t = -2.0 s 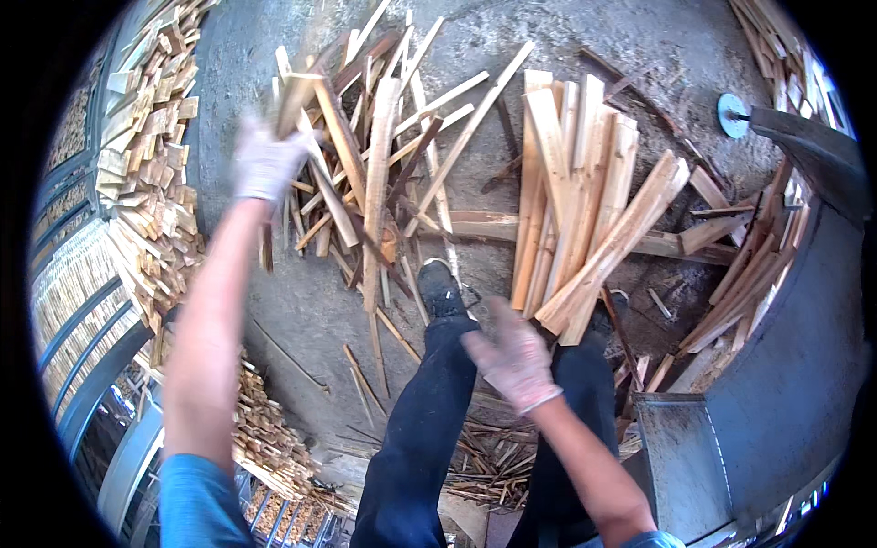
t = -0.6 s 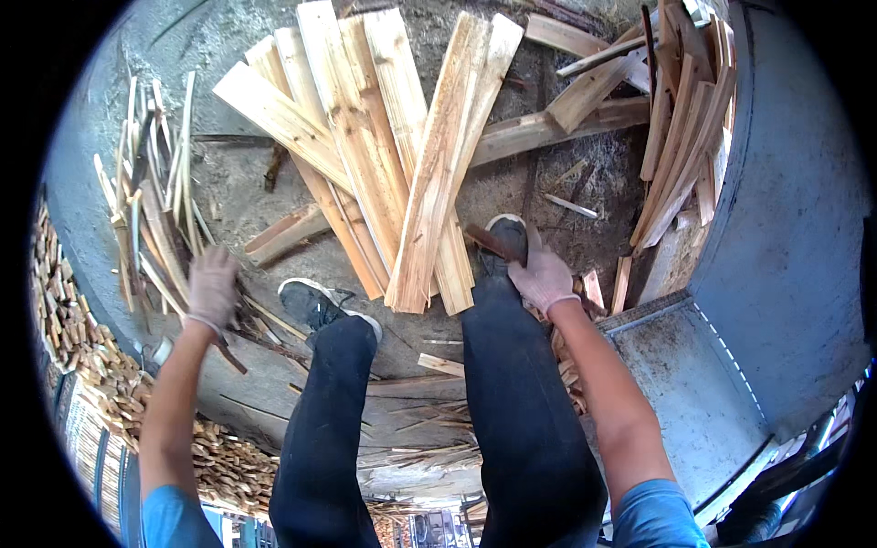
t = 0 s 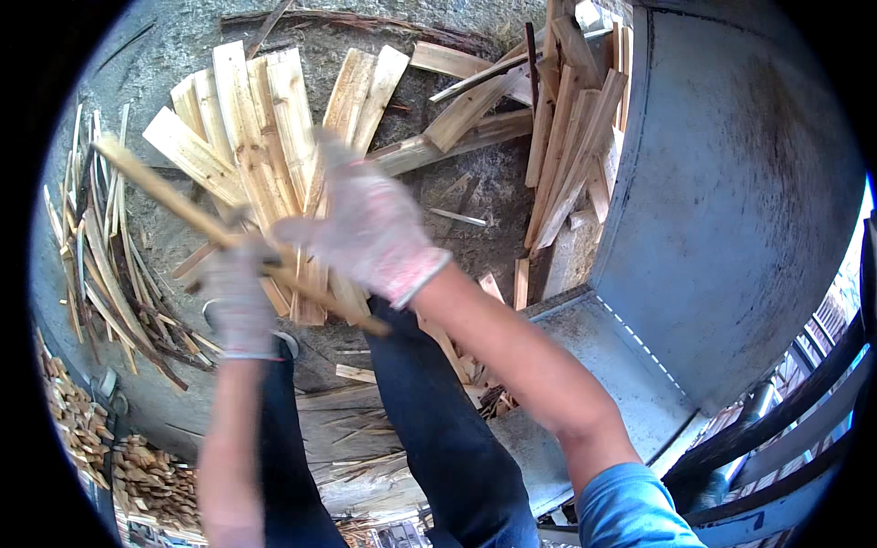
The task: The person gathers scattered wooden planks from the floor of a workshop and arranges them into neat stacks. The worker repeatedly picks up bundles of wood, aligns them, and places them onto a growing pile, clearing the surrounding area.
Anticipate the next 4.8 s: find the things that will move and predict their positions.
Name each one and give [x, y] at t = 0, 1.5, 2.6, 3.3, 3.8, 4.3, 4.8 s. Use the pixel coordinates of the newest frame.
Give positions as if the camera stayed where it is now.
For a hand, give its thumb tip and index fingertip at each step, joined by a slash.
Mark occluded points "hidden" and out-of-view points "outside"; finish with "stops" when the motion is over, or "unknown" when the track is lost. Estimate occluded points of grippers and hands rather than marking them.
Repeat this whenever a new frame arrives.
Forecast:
long bark-covered stick: [240, 236] [107, 265] stops
bundle of tan wooden slats: [573, 153] [374, 212] [246, 204] stops
bunch of thin dark and orange wood strips: hidden [543, 132] [490, 142] [311, 187] [114, 299] [126, 287] [126, 287]
knotted pale wooden plank: hidden hidden [613, 243] [613, 243] [613, 243] [540, 272] [393, 256]
left hand: [257, 256]/[247, 233] [410, 252]/[370, 214] [443, 105]/[432, 89] [350, 315]/[347, 285] [154, 345]/[147, 325] [209, 329]/[179, 299] [310, 279]/[277, 246]
right hand: [303, 213]/[350, 140] [368, 225]/[383, 177] [472, 146]/[502, 147] [297, 182]/[327, 173] [434, 237]/[451, 184] [530, 290]/[534, 268] [359, 281]/[381, 226]

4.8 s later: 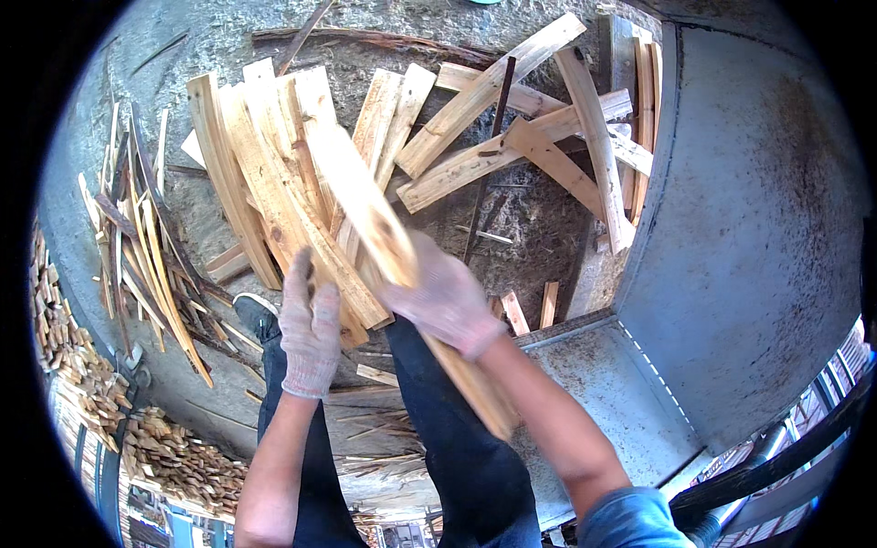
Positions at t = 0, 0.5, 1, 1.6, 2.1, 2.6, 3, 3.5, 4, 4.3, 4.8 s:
large stack of pale wooden planks: [302, 192] [302, 192] [302, 192] [302, 192] [302, 192] [302, 192] [302, 192] [303, 193] [298, 201] [288, 212] [296, 217]
knotted pale wooden plank: [407, 274] [315, 178] [315, 178] [315, 178] hidden hidden hidden hidden hidden hidden hidden
bunch of three pale wooden planks: [528, 134] [539, 121] [519, 168] [480, 211] [312, 196] [321, 204] [321, 204] hidden hidden hidden hidden
narrow tan wooden plank: hidden hidden hidden [628, 268] [545, 109] [369, 157] [376, 133] hidden hidden hidden hidden
pair of tan wooden planks: hidden hidden hidden hidden hidden [558, 122] [520, 211] [372, 164] hidden hidden hidden
left hand: [332, 286]/[306, 253] [438, 168]/[444, 115] [455, 225]/[431, 183] [450, 332]/[433, 283] [337, 294]/[276, 254] [334, 290]/[280, 250] [285, 311]/[257, 289] [238, 236]/[226, 228] [220, 198]/[247, 190] [223, 208]/[254, 196] [242, 210]/[262, 200]
right hand: [376, 293]/[404, 242] [573, 201]/[616, 157] [534, 183]/[553, 180] [470, 236]/[480, 239] [440, 169]/[474, 141] [546, 151]/[576, 134] [496, 213]/[528, 213] [387, 146]/[446, 130] [344, 149]/[376, 158] [323, 155]/[369, 140] [352, 119]/[342, 139]

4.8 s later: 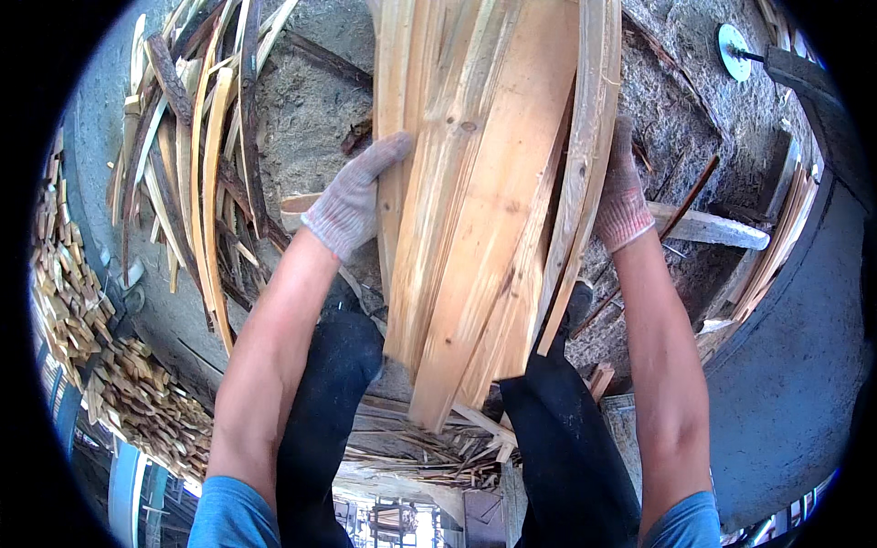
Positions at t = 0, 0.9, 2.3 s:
large stack of pale wooden planks: [493, 192] [397, 496] hidden
left hand: [396, 142]/[421, 141] outside/[316, 477] unknown
right hand: [628, 118]/[558, 120] [687, 499]/[546, 368] unknown

